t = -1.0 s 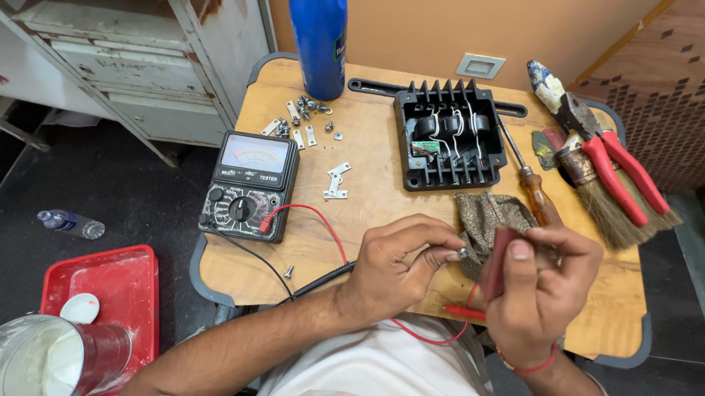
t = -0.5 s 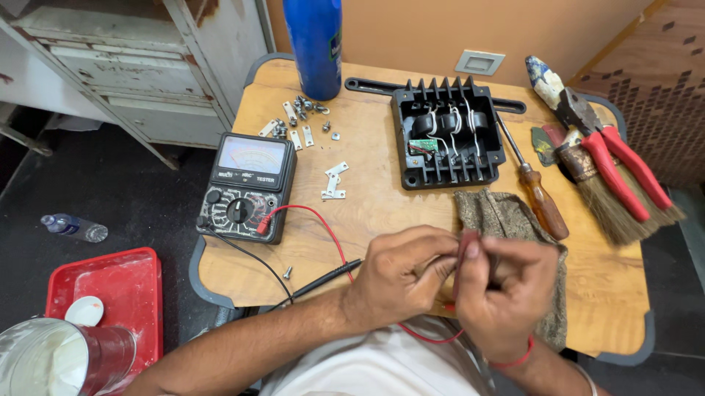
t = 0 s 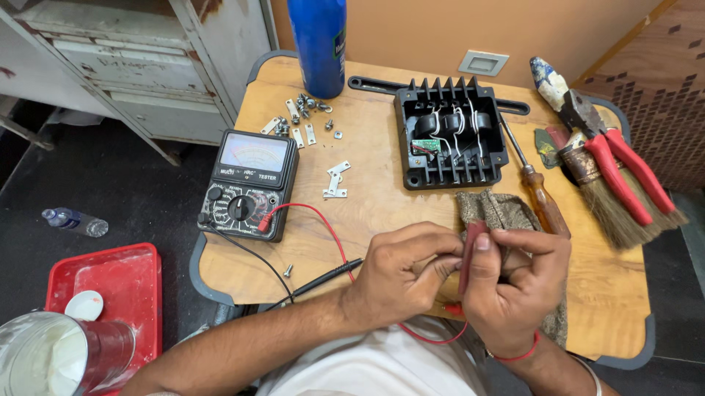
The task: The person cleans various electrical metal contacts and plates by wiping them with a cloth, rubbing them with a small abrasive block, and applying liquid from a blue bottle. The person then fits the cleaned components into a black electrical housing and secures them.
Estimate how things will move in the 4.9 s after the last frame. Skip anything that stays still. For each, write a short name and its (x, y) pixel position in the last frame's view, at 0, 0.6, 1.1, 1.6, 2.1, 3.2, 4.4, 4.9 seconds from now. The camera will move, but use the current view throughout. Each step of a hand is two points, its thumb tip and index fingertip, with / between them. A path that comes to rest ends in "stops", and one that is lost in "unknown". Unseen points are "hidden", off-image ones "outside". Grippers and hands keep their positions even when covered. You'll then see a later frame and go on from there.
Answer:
small red abrasive block: (469, 257) (478, 262) (493, 231) (481, 278) (476, 272) (481, 251) (479, 284) (474, 272)
small silver terminal screw: (459, 262) (468, 278) (475, 291) (474, 271) (470, 260) hidden (473, 269) (468, 265)
left hand: (455, 262)/(461, 247) (459, 272)/(467, 262) (462, 284)/(472, 278) (465, 275)/(468, 261) (460, 269)/(465, 256) (458, 271)/(461, 258) (459, 281)/(465, 265) (454, 274)/(457, 266)
right hand: (485, 243)/(508, 236) (495, 248)/(519, 243) (512, 214)/(532, 214) (500, 259)/(515, 253) (492, 252)/(513, 250) (494, 237)/(514, 234) (494, 262)/(500, 246) (489, 254)/(489, 242)

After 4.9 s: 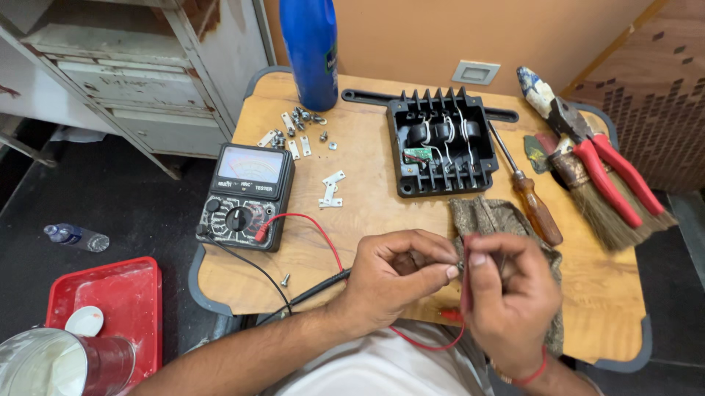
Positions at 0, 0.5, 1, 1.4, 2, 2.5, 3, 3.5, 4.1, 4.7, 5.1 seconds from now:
small red abrasive block: (466, 273) (472, 267) (466, 272) (470, 253) (471, 250) (482, 248) (469, 238) (495, 250) (477, 246) (482, 260) (471, 275)
small silver terminal screw: (460, 266) (463, 267) (455, 261) (458, 267) (459, 273) (461, 264) (468, 272) (449, 245) (444, 243) (437, 237) (453, 252)
left hand: (447, 275)/(450, 267) (450, 276)/(445, 270) (448, 265)/(443, 260) (450, 271)/(446, 263) (450, 277)/(447, 269) (452, 270)/(444, 268) (454, 279)/(449, 272) (437, 248)/(441, 236) (433, 252)/(441, 232) (425, 240)/(436, 231) (444, 256)/(441, 246)
right hand: (481, 256)/(480, 243) (484, 249)/(497, 237) (479, 259)/(497, 251) (478, 243)/(498, 238) (478, 247)/(501, 243) (492, 229)/(505, 218) (482, 233)/(494, 221) (510, 247)/(503, 221) (477, 253)/(495, 258) (512, 267)/(499, 248) (484, 261)/(495, 219)

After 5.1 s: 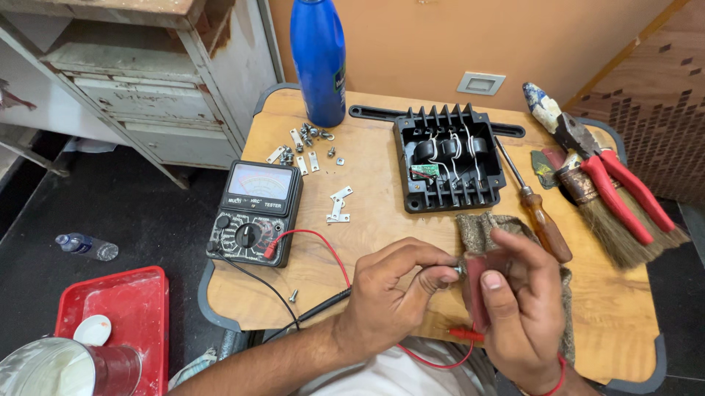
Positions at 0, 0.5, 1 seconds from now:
small red abrasive block: (478, 290) (479, 298) (495, 287)
small silver terminal screw: (459, 268) (476, 281) (486, 271)
left hand: (451, 272)/(447, 262) (460, 277)/(464, 273) (479, 280)/(475, 270)
right hand: (491, 276)/(501, 234) (500, 284)/(509, 265) (516, 270)/(522, 243)

